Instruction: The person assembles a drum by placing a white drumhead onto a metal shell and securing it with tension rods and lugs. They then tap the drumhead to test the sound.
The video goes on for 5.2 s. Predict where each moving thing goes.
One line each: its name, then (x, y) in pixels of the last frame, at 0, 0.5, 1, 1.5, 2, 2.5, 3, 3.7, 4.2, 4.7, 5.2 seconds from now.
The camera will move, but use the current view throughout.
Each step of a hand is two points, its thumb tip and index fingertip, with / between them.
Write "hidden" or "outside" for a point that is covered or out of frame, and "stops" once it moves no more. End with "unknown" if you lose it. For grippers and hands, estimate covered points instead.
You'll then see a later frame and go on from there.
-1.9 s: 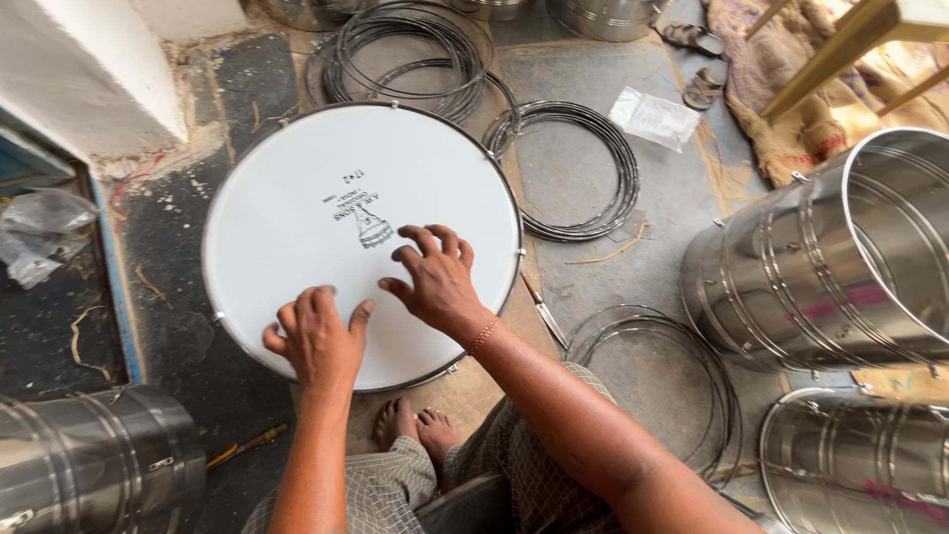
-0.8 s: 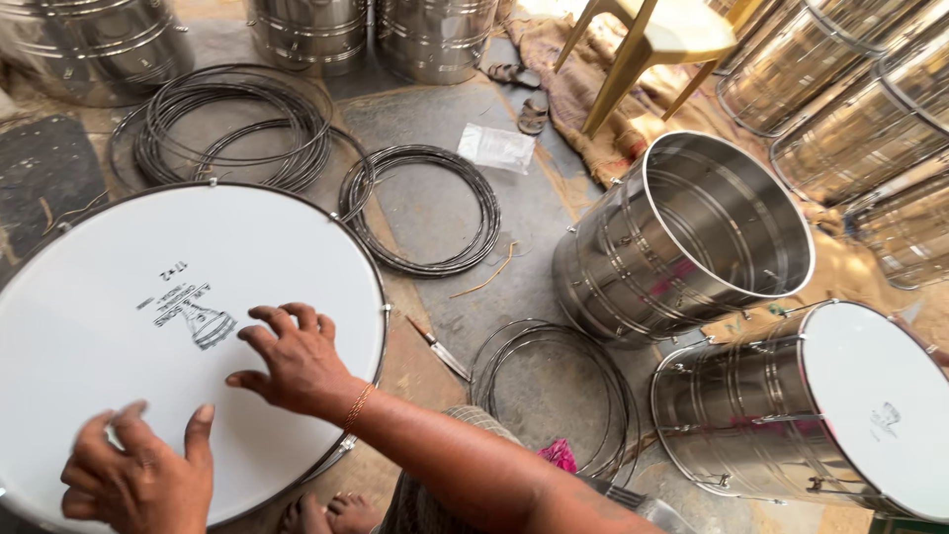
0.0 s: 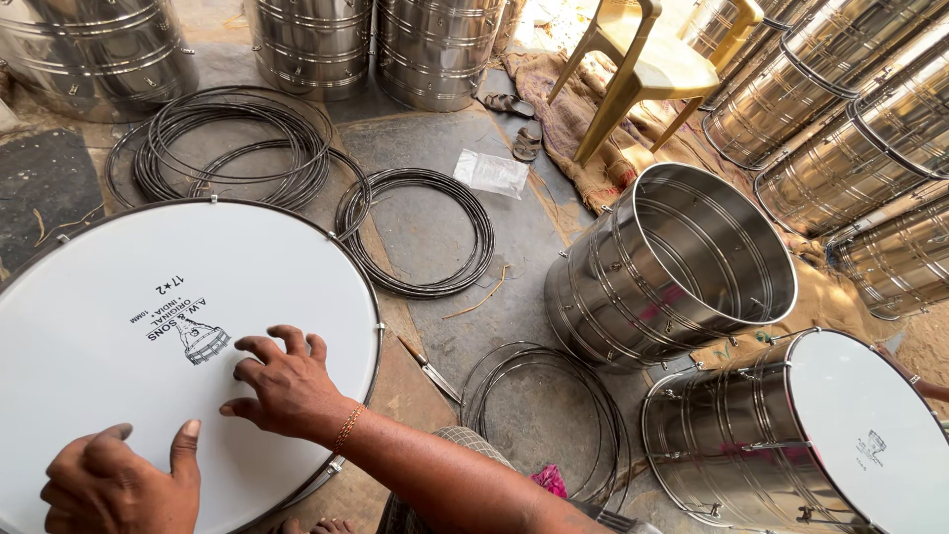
left hand: (192, 443)/(128, 460) (206, 454)/(153, 450) (216, 452)/(166, 441) (224, 415)/(155, 408) (234, 420)/(172, 410) (228, 425)/(165, 412) (226, 430)/(163, 425) (208, 426)/(140, 415) (228, 416)/(177, 429) (209, 418)/(133, 415) (239, 430)/(181, 423)
right hand: (228, 419)/(248, 384) (216, 407)/(223, 353) (222, 413)/(234, 370) (244, 411)/(251, 374) (245, 408)/(247, 377) (259, 412)/(265, 375) (229, 410)/(235, 358) (225, 404)/(228, 370) (218, 398)/(224, 358) (240, 402)/(250, 366) (237, 400)/(242, 367)

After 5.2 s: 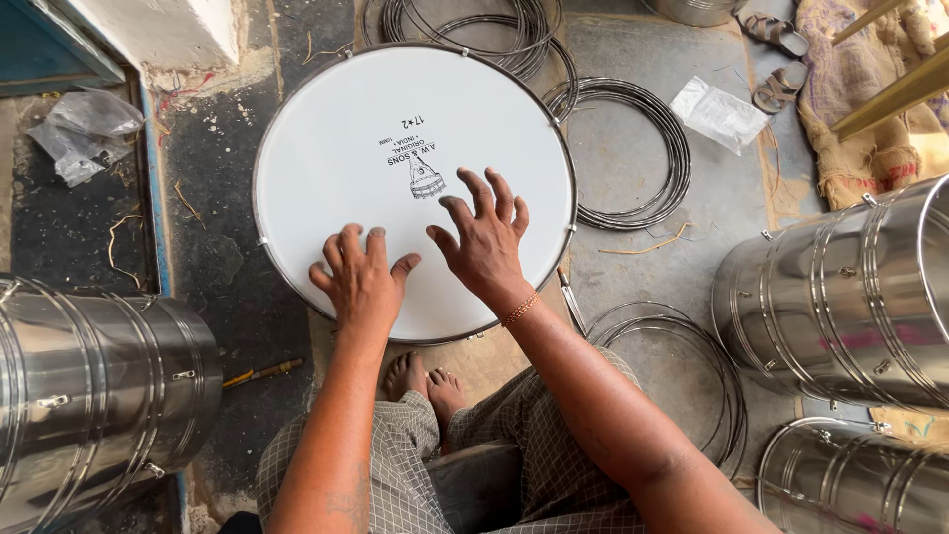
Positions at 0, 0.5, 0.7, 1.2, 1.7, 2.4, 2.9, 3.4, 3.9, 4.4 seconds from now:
left hand: (418, 262)/(378, 234) (406, 235)/(353, 203) (401, 245)/(376, 240) (411, 246)/(361, 199) (413, 257)/(376, 205) (414, 243)/(399, 235) (409, 251)/(390, 215) (405, 253)/(376, 223) (411, 249)/(375, 213) (412, 259)/(372, 210)
right hand: (432, 234)/(445, 207) (428, 240)/(448, 207) (432, 231)/(448, 198) (421, 250)/(437, 193) (427, 240)/(453, 179) (431, 232)/(445, 193) (428, 239)/(439, 199) (428, 230)/(445, 185) (429, 236)/(446, 198) (427, 245)/(439, 204)

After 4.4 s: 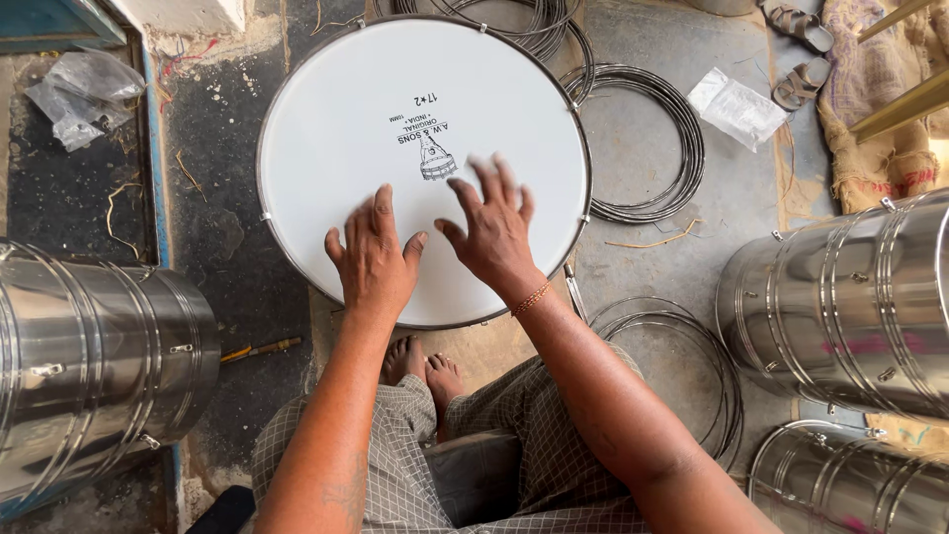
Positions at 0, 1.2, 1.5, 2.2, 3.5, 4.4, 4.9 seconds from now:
left hand: (423, 239)/(384, 186) (414, 234)/(391, 205) (418, 228)/(384, 186) (420, 226)/(385, 179) (434, 260)/(407, 205) (435, 245)/(396, 198) (375, 223)/(326, 191)
right hand: (439, 225)/(453, 183) (446, 231)/(459, 198) (436, 219)/(460, 159) (446, 215)/(465, 172) (452, 235)/(446, 191) (449, 231)/(444, 181) (492, 205)/(506, 163)

